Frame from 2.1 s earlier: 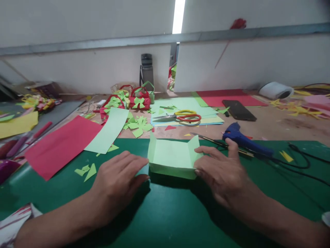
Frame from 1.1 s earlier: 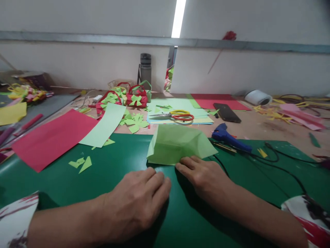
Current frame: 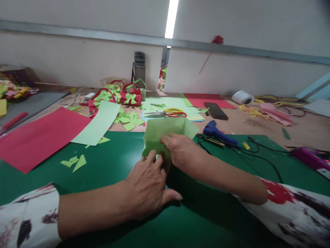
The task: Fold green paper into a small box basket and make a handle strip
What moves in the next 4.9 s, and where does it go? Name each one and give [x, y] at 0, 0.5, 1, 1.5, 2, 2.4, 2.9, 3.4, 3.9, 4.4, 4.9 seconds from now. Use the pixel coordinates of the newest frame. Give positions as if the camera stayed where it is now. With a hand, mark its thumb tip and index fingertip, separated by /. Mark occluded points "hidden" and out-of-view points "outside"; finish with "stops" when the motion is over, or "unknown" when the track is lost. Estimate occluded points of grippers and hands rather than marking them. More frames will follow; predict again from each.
light green folded paper box: [165, 136] [168, 136] [171, 141] [167, 144] [166, 140] [165, 139] [168, 138] stops
left hand: [184, 196]/[169, 163] [179, 200]/[165, 168] [150, 176]/[158, 166] [141, 173]/[149, 170] [144, 173]/[147, 174] [148, 170]/[147, 169] [149, 169]/[147, 167] [150, 167]/[146, 168] [149, 175]/[147, 164] [177, 210]/[165, 171] [179, 221]/[167, 171]
right hand: [171, 150]/[162, 147] [166, 153]/[167, 154] [173, 171]/[169, 175] [172, 166]/[168, 170] [170, 161]/[170, 168] [173, 159]/[169, 164] [172, 159]/[168, 162] [170, 158]/[169, 163] [168, 157]/[168, 161] [166, 157]/[168, 162] [164, 154]/[167, 159]

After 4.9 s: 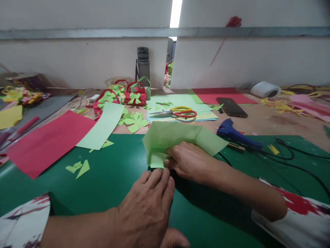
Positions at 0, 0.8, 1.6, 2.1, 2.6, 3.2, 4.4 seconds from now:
light green folded paper box: [175, 141] [177, 143] [176, 142] [175, 147] [173, 146] stops
left hand: [191, 247]/[174, 181] outside/[180, 186] [204, 233]/[176, 176] [200, 226]/[178, 175] [192, 218]/[178, 171] [187, 214]/[178, 171] [192, 211]/[181, 173]
right hand: [171, 161]/[174, 166] [173, 162]/[173, 167] [178, 160]/[176, 161] [197, 185]/[188, 175] [185, 196]/[182, 171] [184, 196]/[181, 171] [197, 187]/[189, 170]

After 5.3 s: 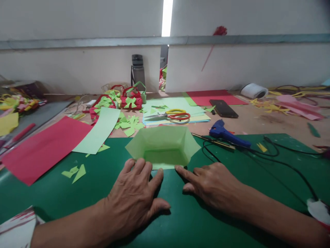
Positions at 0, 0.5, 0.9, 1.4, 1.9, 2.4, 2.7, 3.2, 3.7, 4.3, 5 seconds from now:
left hand: [171, 207]/[161, 174] [154, 197]/[147, 174] [155, 199]/[147, 181] [185, 219]/[173, 172] [175, 206]/[169, 170] [182, 219]/[164, 176] [184, 237]/[171, 181] outside/[165, 184] outside/[163, 187] outside/[164, 186] outside/[163, 192]
right hand: [182, 189]/[176, 170] [182, 186]/[176, 170] [182, 185]/[177, 169] [177, 187]/[173, 175] [161, 197]/[163, 168] [161, 191]/[162, 169] [150, 181]/[151, 174] [144, 173]/[151, 170] [142, 170]/[153, 168] [145, 177]/[150, 173] [144, 175]/[146, 171]

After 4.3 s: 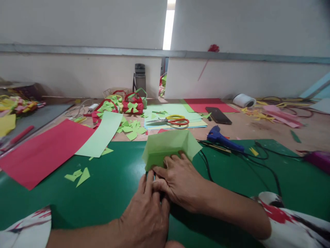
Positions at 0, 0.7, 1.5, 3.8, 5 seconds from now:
left hand: outside/[168, 189] outside/[166, 194] [189, 242]/[169, 188] [187, 207]/[173, 170] [170, 179]/[170, 167]
right hand: [152, 179]/[154, 175] [150, 176]/[150, 174] [172, 199]/[171, 176] [194, 178]/[178, 164] [192, 171]/[189, 175]

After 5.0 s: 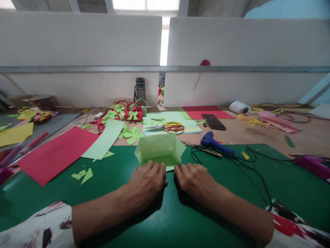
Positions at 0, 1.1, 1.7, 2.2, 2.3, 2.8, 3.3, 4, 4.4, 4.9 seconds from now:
light green folded paper box: [160, 151] [160, 172] [163, 184] [158, 176] [158, 175] [156, 177] [156, 177] [156, 177] [160, 151] [162, 151]
left hand: [163, 180]/[163, 169] [140, 177]/[143, 183] [139, 193]/[144, 197] [137, 190]/[144, 189] [130, 178]/[141, 175] [128, 149]/[128, 147] [134, 149]/[131, 150] [132, 139]/[131, 142] [126, 159]/[133, 146] [160, 191]/[159, 180]
right hand: [184, 172]/[181, 176] [178, 185]/[184, 196] [177, 149]/[174, 150] [178, 149]/[174, 148] [177, 150]/[173, 150] [179, 150]/[174, 149] [177, 151]/[172, 150] [175, 160]/[166, 156] [165, 165]/[168, 168] [167, 166]/[161, 156]

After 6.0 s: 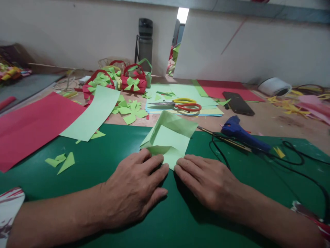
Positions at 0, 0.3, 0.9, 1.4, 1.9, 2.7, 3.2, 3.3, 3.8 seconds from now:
left hand: [168, 191]/[169, 171] [167, 188]/[168, 171] [167, 196]/[166, 175] [165, 191]/[165, 173] [164, 194]/[163, 175] [164, 197]/[165, 172] [169, 203]/[168, 172] stops
right hand: [185, 177]/[176, 173] [184, 173]/[178, 170] [174, 169]/[173, 170] [174, 165]/[175, 171] [173, 159]/[177, 168] [171, 158]/[176, 167] [177, 155]/[178, 163] [182, 153]/[181, 161] [177, 158]/[175, 165]

